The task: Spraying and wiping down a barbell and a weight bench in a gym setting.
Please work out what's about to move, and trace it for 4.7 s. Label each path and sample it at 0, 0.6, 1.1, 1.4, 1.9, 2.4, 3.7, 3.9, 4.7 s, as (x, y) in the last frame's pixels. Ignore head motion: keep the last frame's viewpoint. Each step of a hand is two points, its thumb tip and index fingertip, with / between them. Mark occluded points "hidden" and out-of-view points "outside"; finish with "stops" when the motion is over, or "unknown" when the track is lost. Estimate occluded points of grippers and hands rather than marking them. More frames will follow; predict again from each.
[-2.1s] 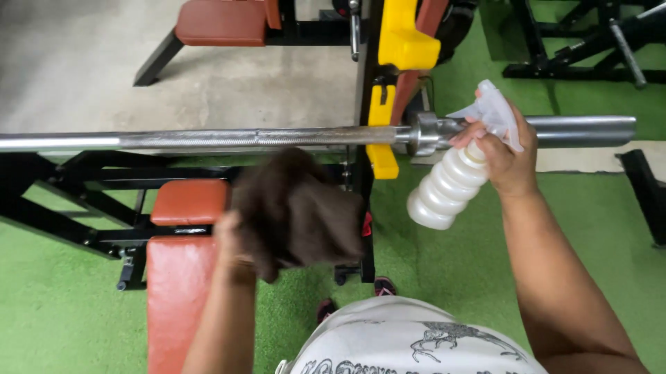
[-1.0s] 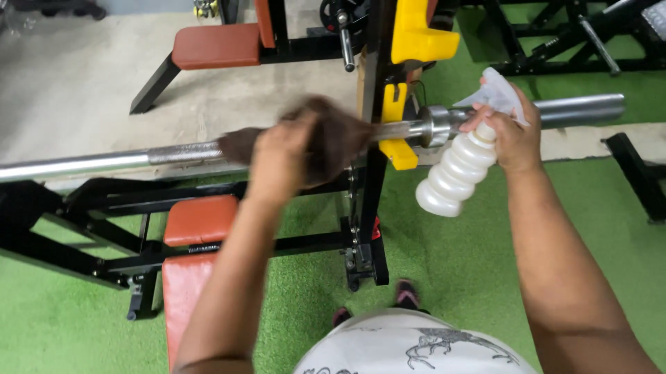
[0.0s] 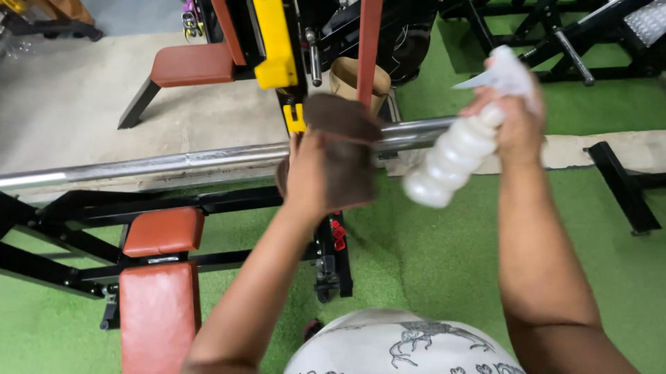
dark brown cloth: (338, 151) (423, 138) (340, 149) (364, 142) (359, 152) (331, 128) (294, 123) (288, 128) (273, 55)
white ribbed spray bottle: (468, 140) (500, 151) (499, 154) (501, 152) (447, 156) (438, 151) (433, 154) stops
left hand: (345, 152)/(330, 136) (427, 144)/(410, 122) (322, 165)/(309, 136) (348, 165)/(345, 118) (365, 171)/(356, 143) (325, 138)/(324, 135) (306, 143)/(292, 122) (295, 155)/(290, 137) (252, 37)/(272, 36)
right hand: (502, 97)/(491, 68) (517, 99)/(496, 80) (513, 105)/(491, 84) (513, 109)/(492, 85) (449, 106)/(424, 90) (446, 98)/(417, 81) (443, 101)/(413, 86) stops

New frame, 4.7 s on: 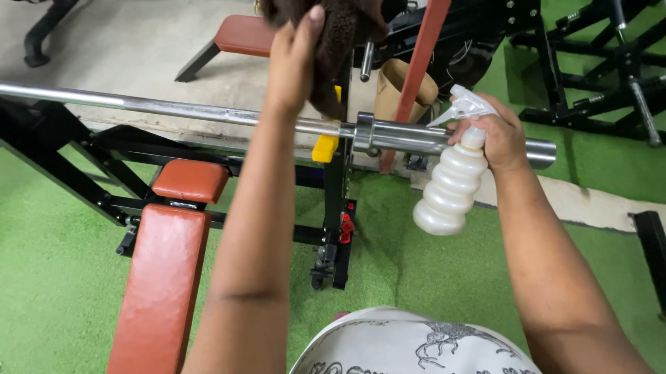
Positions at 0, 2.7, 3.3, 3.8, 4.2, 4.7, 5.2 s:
dark brown cloth: (333, 36) outside (313, 110) outside (297, 91) (321, 113) (306, 113)
white ribbed spray bottle: (458, 168) (453, 177) (454, 178) (452, 181) (449, 179) (460, 182) (553, 193)
left hand: (318, 15)/(336, 19) outside (307, 51)/(320, 55) (305, 3)/outside (313, 89)/(309, 101) (342, 129)/(323, 138) (324, 116)/(306, 135)
right hand: (482, 120)/(457, 101) (473, 126)/(457, 106) (472, 126)/(456, 104) (473, 131)/(461, 110) (474, 126)/(461, 104) (478, 126)/(457, 106) (535, 150)/(498, 133)

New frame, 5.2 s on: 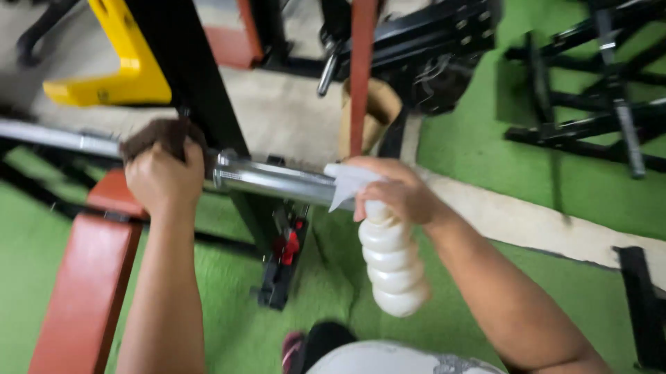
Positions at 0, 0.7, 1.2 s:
dark brown cloth: (166, 140) (156, 155) (164, 159)
white ribbed spray bottle: (385, 239) (449, 139) (368, 149)
left hand: (187, 144)/(172, 161) (173, 166)/(165, 164) (177, 159)/(166, 159)
right hand: (367, 194)/(342, 172) (439, 114)/(397, 115) (340, 136)/(309, 124)

